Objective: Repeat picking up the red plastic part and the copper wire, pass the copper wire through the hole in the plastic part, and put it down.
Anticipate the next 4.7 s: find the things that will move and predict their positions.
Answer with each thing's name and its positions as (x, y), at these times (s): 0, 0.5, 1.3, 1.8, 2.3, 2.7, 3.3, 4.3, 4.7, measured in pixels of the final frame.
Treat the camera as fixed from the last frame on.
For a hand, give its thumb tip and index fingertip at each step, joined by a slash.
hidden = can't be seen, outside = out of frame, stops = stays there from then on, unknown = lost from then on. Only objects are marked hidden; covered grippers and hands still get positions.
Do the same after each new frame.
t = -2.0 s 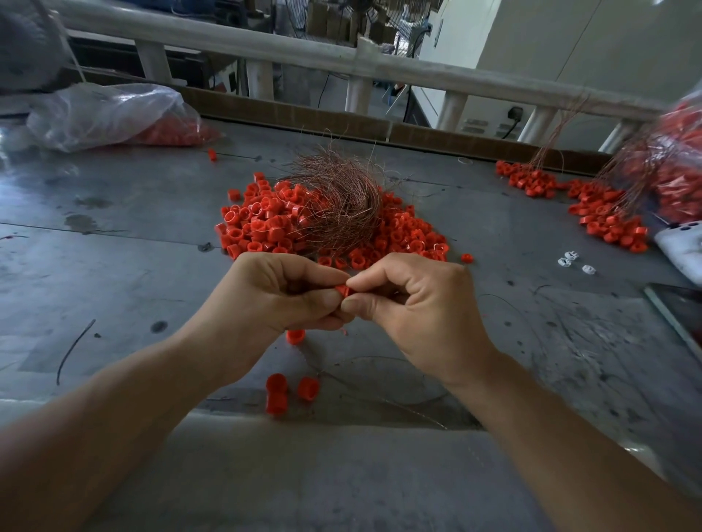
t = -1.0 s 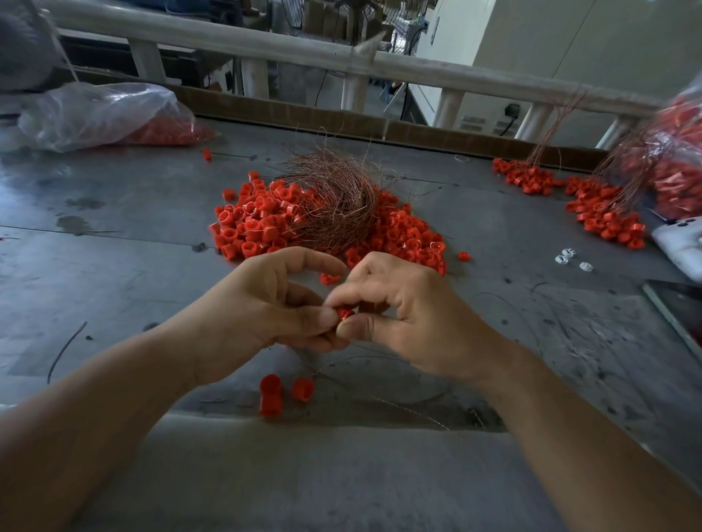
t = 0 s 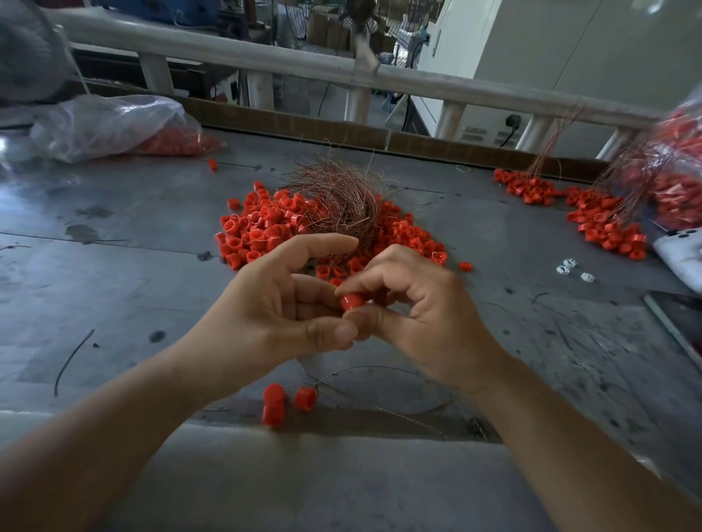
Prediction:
red plastic seal cap: (352, 302) (351, 294) (341, 280) (303, 334) (297, 370) stops
red plastic seal cap: hidden hidden hidden hidden hidden (242, 255) (279, 265) (305, 275) (327, 280)
thin copper wire: hidden hidden hidden hidden hidden hidden hidden (374, 246) (348, 278)
left hand: (366, 341)/(371, 241) (338, 304)/(353, 249) (344, 295)/(357, 257) (306, 260)/(303, 265) (236, 248)/(239, 233) (261, 255)/(250, 234) (306, 273)/(305, 270) (311, 285)/(317, 275) (339, 287)/(351, 255)
right hand: (335, 313)/(331, 289) (346, 293)/(325, 256) (350, 296)/(336, 288) (346, 329)/(357, 335) (335, 345)/(346, 349) (337, 335)/(347, 340) (368, 289)/(369, 283) (383, 245)/(379, 238) (354, 278)/(358, 271)

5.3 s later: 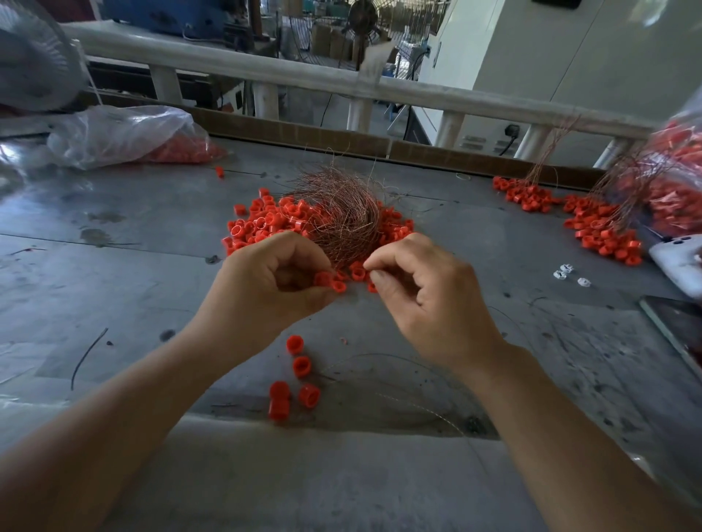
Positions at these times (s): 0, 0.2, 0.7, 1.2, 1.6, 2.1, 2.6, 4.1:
red plastic seal cap: (324, 280) (329, 276) (333, 283) (333, 288) (346, 283) (345, 280) (343, 283) (345, 297)
thin copper wire: (363, 269) (363, 273) (350, 283) (345, 295) (358, 286) (359, 286) (361, 291) (392, 314)
left hand: (340, 300)/(335, 273) (334, 299)/(338, 266) (341, 308)/(342, 276) (345, 315)/(354, 285) (331, 298)/(358, 258) (334, 289)/(357, 263) (331, 299)/(349, 278) (332, 311)/(351, 295)
right hand: (372, 268)/(367, 265) (372, 267)/(366, 266) (358, 280)/(351, 278) (343, 295)/(342, 292) (347, 290)/(351, 290) (351, 289)/(354, 287) (355, 297)/(385, 273) (378, 272)/(367, 260)

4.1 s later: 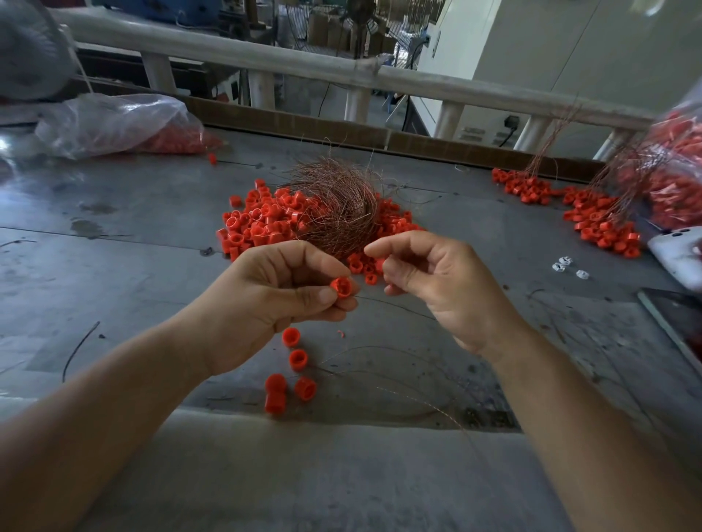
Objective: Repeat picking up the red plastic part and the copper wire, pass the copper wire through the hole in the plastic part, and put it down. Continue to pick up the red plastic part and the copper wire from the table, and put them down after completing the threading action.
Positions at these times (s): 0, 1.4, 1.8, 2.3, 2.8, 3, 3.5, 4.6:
red plastic seal cap: (341, 287) (336, 281) (333, 278) (338, 285) (339, 288) (339, 291) (345, 297) (349, 307)
small red plastic insert: (381, 264) (356, 271) (343, 278) (342, 285) (342, 288) (342, 291) (347, 297) hidden
thin copper wire: (389, 305) (379, 347) (376, 346) (379, 347) (380, 347) (380, 347) (381, 347) hidden
left hand: (328, 302)/(347, 285) (330, 296)/(350, 278) (331, 295)/(349, 275) (333, 299)/(348, 280) (331, 303)/(344, 284) (331, 306)/(348, 290) (357, 313)/(357, 290) (374, 316)/(361, 226)
right hand: (375, 263)/(364, 251) (346, 279)/(344, 253) (338, 290)/(334, 260) (341, 292)/(336, 264) (340, 295)/(339, 271) (339, 298)/(339, 274) (336, 305)/(342, 283) (340, 304)/(337, 310)

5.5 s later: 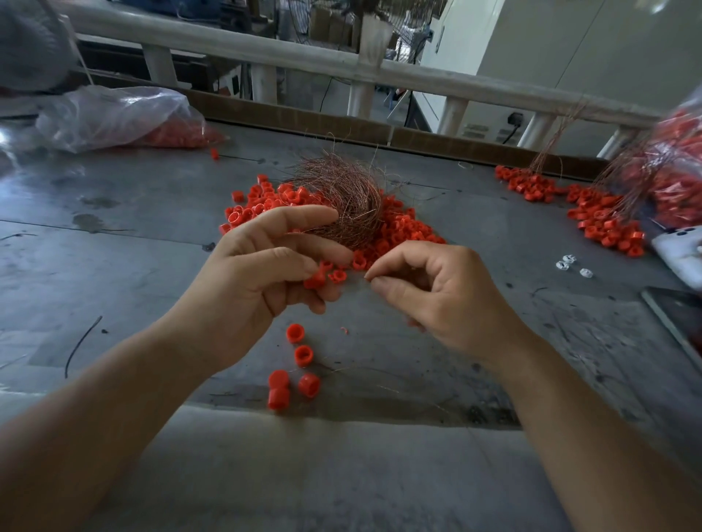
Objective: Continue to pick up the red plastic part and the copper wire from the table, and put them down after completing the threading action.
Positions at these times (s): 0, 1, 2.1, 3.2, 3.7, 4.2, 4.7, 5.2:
red plastic seal cap: (315, 279) (290, 353) stops
red plastic seal cap: hidden hidden (308, 281) (350, 301) (344, 311) (329, 282) (332, 278) (338, 275)
thin copper wire: hidden hidden hidden hidden (373, 249) (392, 261) (368, 262) (375, 256)
left hand: (311, 276)/(341, 226) (306, 289)/(306, 291) (303, 276)/(316, 276) (361, 303)/(375, 288) (340, 316)/(363, 305) (333, 289)/(347, 275) (327, 284)/(346, 272) (339, 297)/(366, 267)
right hand: (364, 280)/(363, 281) (351, 347)/(337, 339) (353, 307)/(351, 306) (337, 275)/(334, 222) (378, 259)/(381, 259) (385, 259)/(381, 266) (373, 258)/(370, 260) (377, 248)/(373, 250)

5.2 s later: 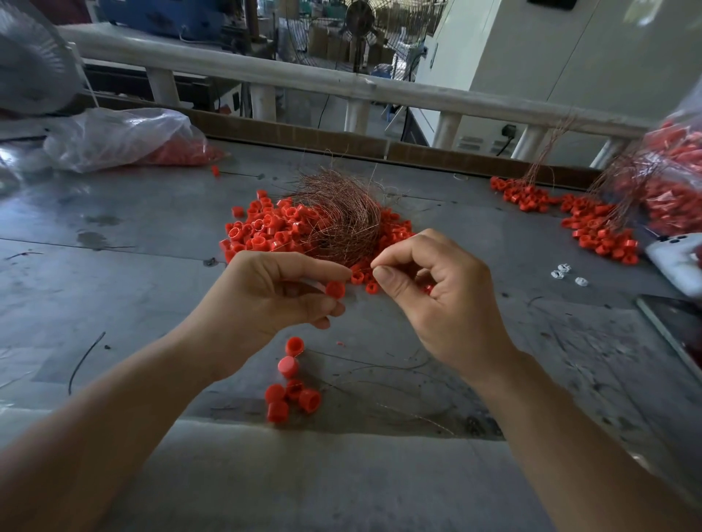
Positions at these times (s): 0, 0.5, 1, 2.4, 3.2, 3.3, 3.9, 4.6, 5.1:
red plastic seal cap: (335, 290) (340, 288) (337, 287) (345, 280) (344, 281) (347, 286) (346, 291) (357, 310) (355, 306)
thin copper wire: (371, 270) (360, 279) (361, 276) (359, 282) (363, 290) (360, 294) (403, 267) (411, 337) (420, 334)
left hand: (336, 311)/(361, 281) (337, 311)/(358, 280) (340, 314)/(358, 280) (338, 300)/(358, 263) (328, 303)/(353, 274) (334, 306)/(356, 277) (336, 305)/(356, 284) (355, 323)/(366, 301) (355, 323)/(366, 300)
right hand: (372, 262)/(369, 265) (362, 273)/(360, 276) (364, 271)/(360, 275) (360, 280)/(360, 283) (356, 291)/(373, 273) (340, 303)/(366, 283) (418, 245)/(421, 259) (395, 290)/(390, 279) (400, 265)/(400, 260)

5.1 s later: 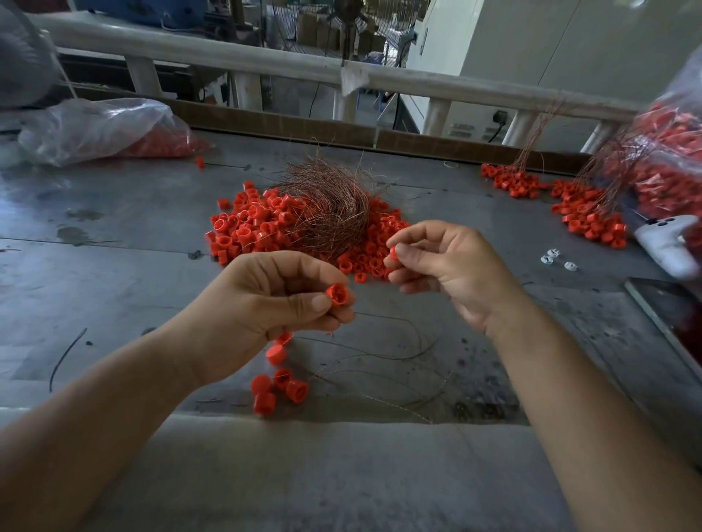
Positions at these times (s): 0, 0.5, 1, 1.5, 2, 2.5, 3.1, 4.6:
red plastic seal cap: (338, 294) (337, 291) (335, 293) (326, 284) (326, 286) (327, 288) (327, 285) (332, 293)
small red plastic insert: (394, 255) (372, 261) (366, 265) (351, 270) (336, 284) (331, 288) (330, 285) (334, 293)
left hand: (336, 310)/(350, 288) (339, 311)/(351, 288) (324, 309)/(352, 289) (319, 297)/(344, 273) (323, 302)/(341, 285) (323, 305)/(336, 287) (322, 302)/(341, 281) (323, 309)/(347, 294)
right hand: (388, 253)/(387, 248) (376, 263)/(360, 251) (371, 268)/(350, 259) (341, 285)/(337, 261) (327, 301)/(325, 276) (326, 300)/(322, 269) (325, 293)/(328, 270) (324, 305)/(327, 278)

